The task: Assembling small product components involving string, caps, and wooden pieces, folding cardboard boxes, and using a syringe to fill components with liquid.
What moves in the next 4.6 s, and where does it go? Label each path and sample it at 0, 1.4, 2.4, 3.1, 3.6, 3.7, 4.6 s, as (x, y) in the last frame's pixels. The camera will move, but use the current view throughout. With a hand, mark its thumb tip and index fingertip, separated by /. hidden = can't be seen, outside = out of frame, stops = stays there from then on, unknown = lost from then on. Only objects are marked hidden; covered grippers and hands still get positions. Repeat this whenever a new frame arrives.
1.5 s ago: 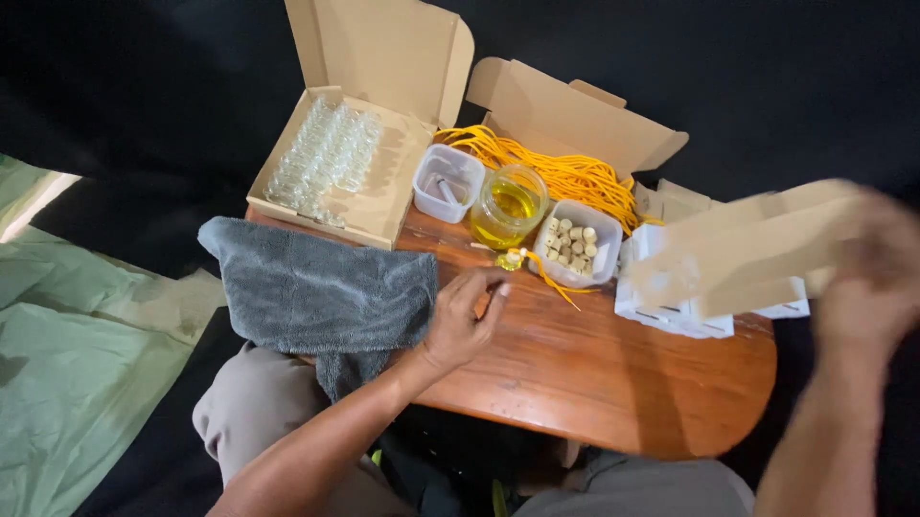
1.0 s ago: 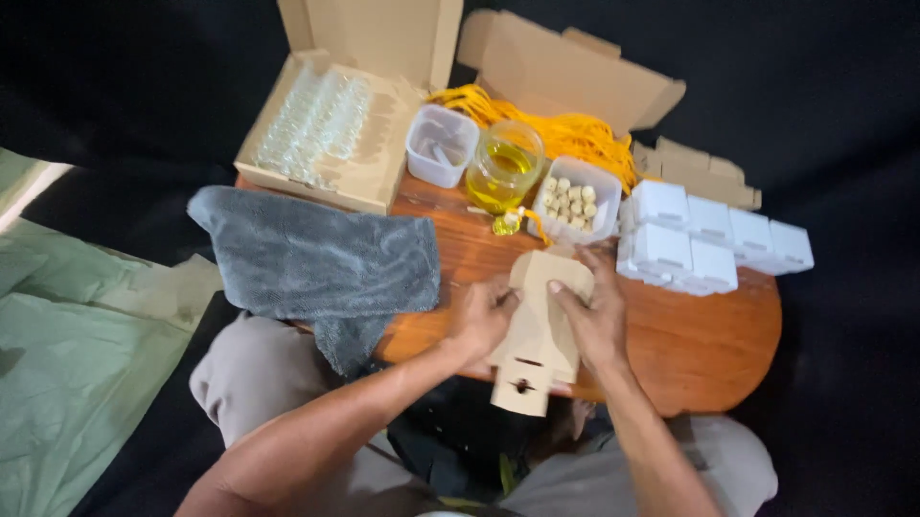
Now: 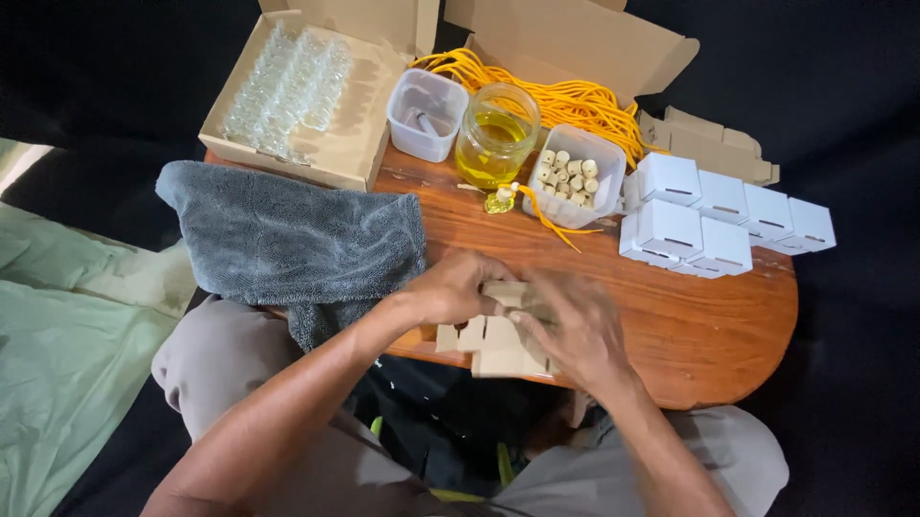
small white and brown folding box: (503, 330) (517, 321) (527, 317) (522, 302) (524, 310) (524, 313) (528, 324)
left hand: (503, 303)/(515, 282) (516, 263)/(515, 255) (527, 265)/(526, 239) (516, 250)/(515, 243) (524, 266)/(527, 254) (525, 266)/(525, 253) (530, 267)/(532, 247)
right hand: (528, 304)/(535, 271) (543, 280)/(550, 285) (573, 265)/(569, 254) (586, 264)/(575, 234) (565, 268)/(566, 246) (568, 272)/(584, 232) (561, 270)/(555, 247)

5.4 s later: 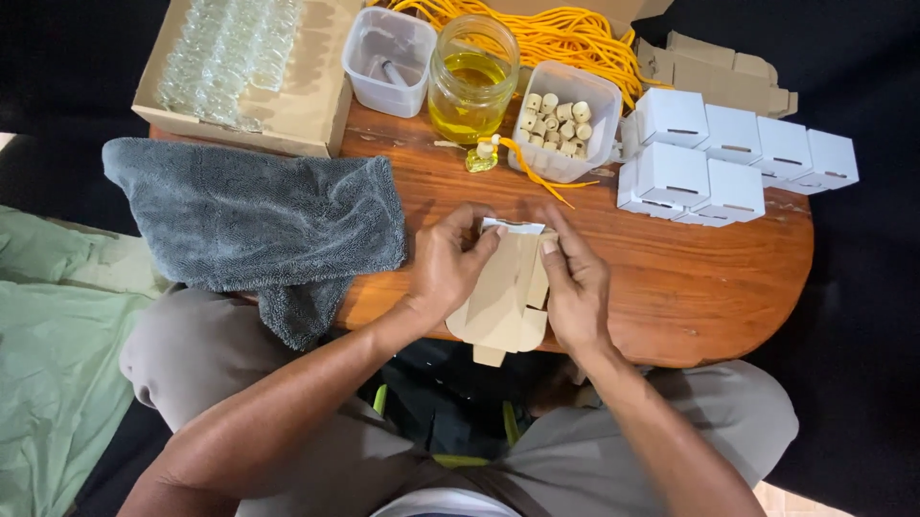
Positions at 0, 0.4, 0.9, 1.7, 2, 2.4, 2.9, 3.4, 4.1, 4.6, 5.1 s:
small white and brown folding box: (506, 290) (510, 296) (514, 299) (515, 298) (507, 294) (512, 302) (510, 265) (510, 256) (511, 250) (503, 240) (504, 245)
left hand: (499, 232)/(499, 218) (505, 233)/(508, 221) (509, 236)/(517, 223) (529, 258)/(514, 217) (510, 236)/(510, 217) (506, 245)/(514, 241) (487, 239)/(517, 199) (482, 241)/(501, 215) (487, 233)/(491, 211) (478, 233)/(479, 208) (490, 236)/(489, 212)
right hand: (550, 245)/(552, 206) (542, 249)/(542, 198) (548, 242)/(536, 208) (534, 247)/(528, 203) (477, 310)/(536, 204) (533, 266)/(528, 220) (491, 313)/(519, 223) (519, 261)/(527, 220) (489, 290)/(519, 217) (496, 284)/(510, 230) (488, 155)/(486, 139)

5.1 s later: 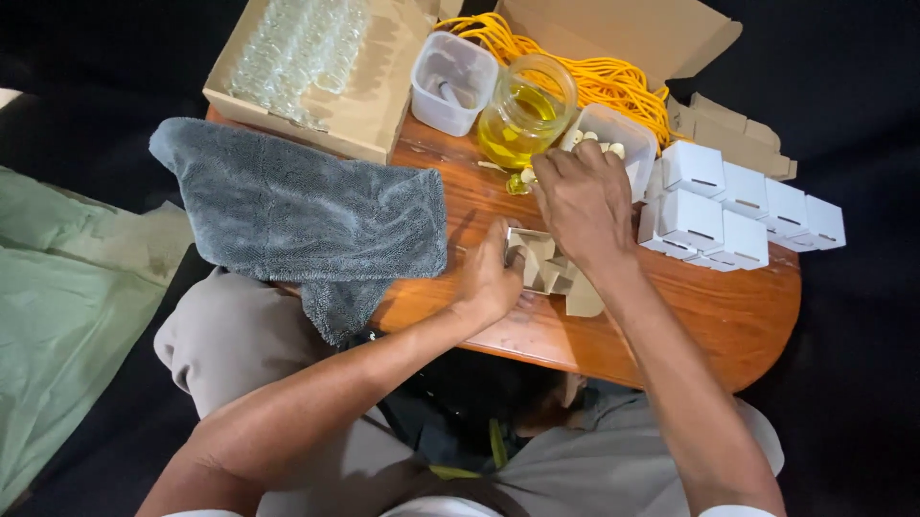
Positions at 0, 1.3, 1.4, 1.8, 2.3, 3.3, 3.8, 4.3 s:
small filled bottle with orange cord: (520, 182) (535, 279) (536, 278) (539, 263) (529, 257) (534, 268) (525, 261) (525, 262)
left hand: (529, 256)/(529, 234) (533, 237)/(542, 234) (533, 238)/(541, 236) (551, 247)/(544, 227) (539, 240)/(529, 224) (535, 242)/(536, 231) (528, 234)/(532, 221) (530, 231)/(531, 220)
right hand: (534, 181)/(536, 166) (549, 264)/(553, 256) (550, 262)/(552, 255) (569, 269)/(562, 229) (629, 259)/(619, 248) (561, 267)/(545, 259) (586, 252)/(574, 233) (564, 268)/(552, 250)

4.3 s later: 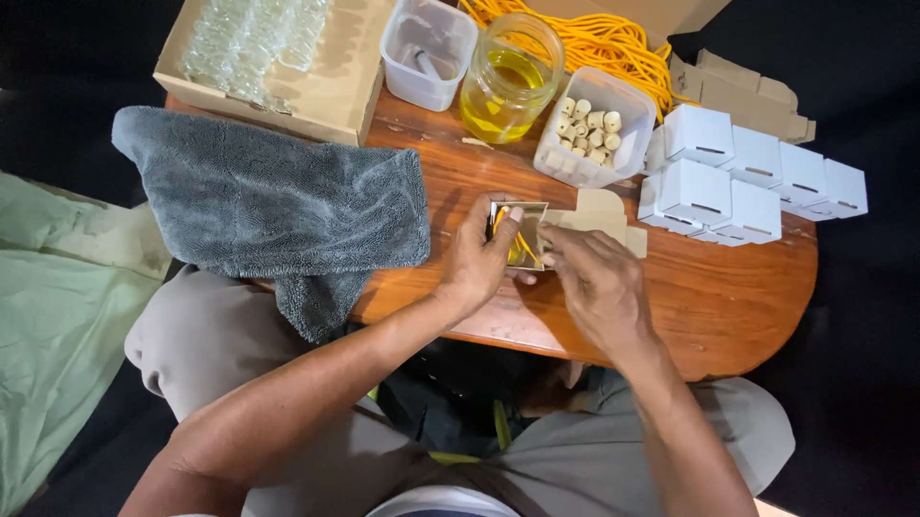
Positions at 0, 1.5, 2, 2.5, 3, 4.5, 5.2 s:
small white and brown folding box: (538, 237) (542, 248) (539, 252) (535, 251) (533, 251) (520, 252) (521, 250)
small filled bottle with orange cord: (515, 244) (517, 248) (519, 248) (519, 250) (527, 261) (515, 275) hidden
left hand: (517, 212)/(520, 199) (523, 223)/(518, 208) (524, 231)/(524, 218) (525, 234)/(525, 217) (511, 219)/(536, 210) (501, 207)/(544, 221) (540, 234)/(543, 212)
right hand: (553, 251)/(540, 232) (536, 296)/(574, 200) (527, 295)/(558, 211) (528, 293)/(552, 209) (512, 292)/(550, 214) (500, 293)/(515, 235) (505, 285)/(545, 208)

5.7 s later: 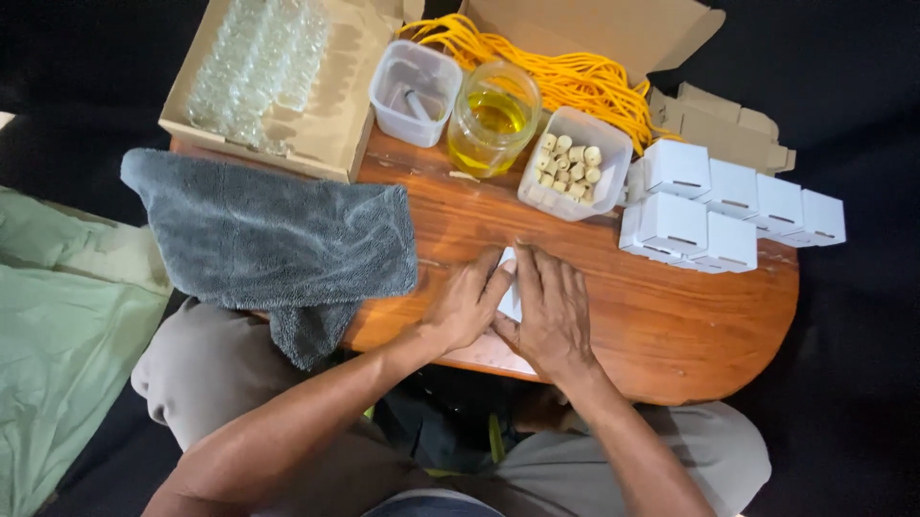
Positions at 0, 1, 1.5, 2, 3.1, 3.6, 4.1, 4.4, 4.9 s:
small white and brown folding box: (509, 284) (519, 264) (524, 289) (526, 275) (820, 278) (779, 275) (771, 249) (763, 247) (770, 252)
left hand: (513, 266)/(510, 275) (505, 255)/(515, 252) (525, 269)/(528, 273) (511, 261)/(520, 257) (489, 252)/(509, 251) (498, 265)/(514, 259) (497, 274)/(518, 260) (497, 274)/(515, 259) (503, 257)/(508, 247)
right hand: (486, 303)/(516, 242) (488, 307)/(520, 229) (510, 293)/(515, 271) (544, 261)/(520, 257) (809, 281)/(814, 245) (788, 276)/(783, 275) (767, 251)/(771, 257) (759, 253)/(760, 264) (794, 280)/(793, 272)

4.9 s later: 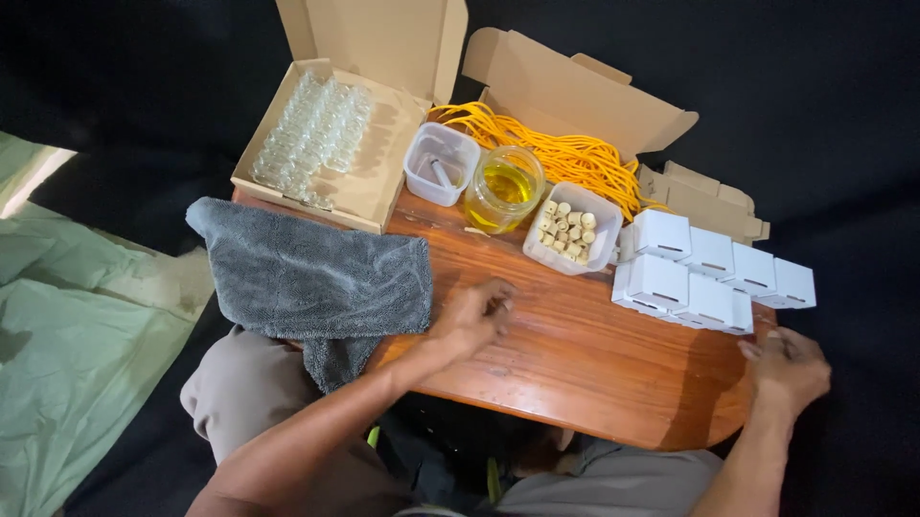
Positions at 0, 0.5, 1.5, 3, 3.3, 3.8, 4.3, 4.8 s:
small empty glass bottle: hidden hidden hidden (508, 295) (509, 299) (507, 296) (431, 278) hidden
gray towel: (316, 280) (316, 280) (316, 280) (316, 280) (316, 280) (306, 280) (299, 273) (299, 272)
left hand: (510, 304)/(516, 295) (360, 162)/(360, 170) (337, 167)/(331, 159) (504, 303)/(505, 284) (502, 309)/(505, 294) (424, 285)/(405, 258) (420, 244)/(425, 256) (414, 228)/(406, 256)
right hand: (773, 338)/(772, 330) (569, 326)/(572, 335) (530, 322)/(537, 328) (522, 306)/(514, 291) (517, 309)/(512, 299) (511, 305)/(513, 294) (426, 283)/(424, 276) (428, 280)/(425, 277)

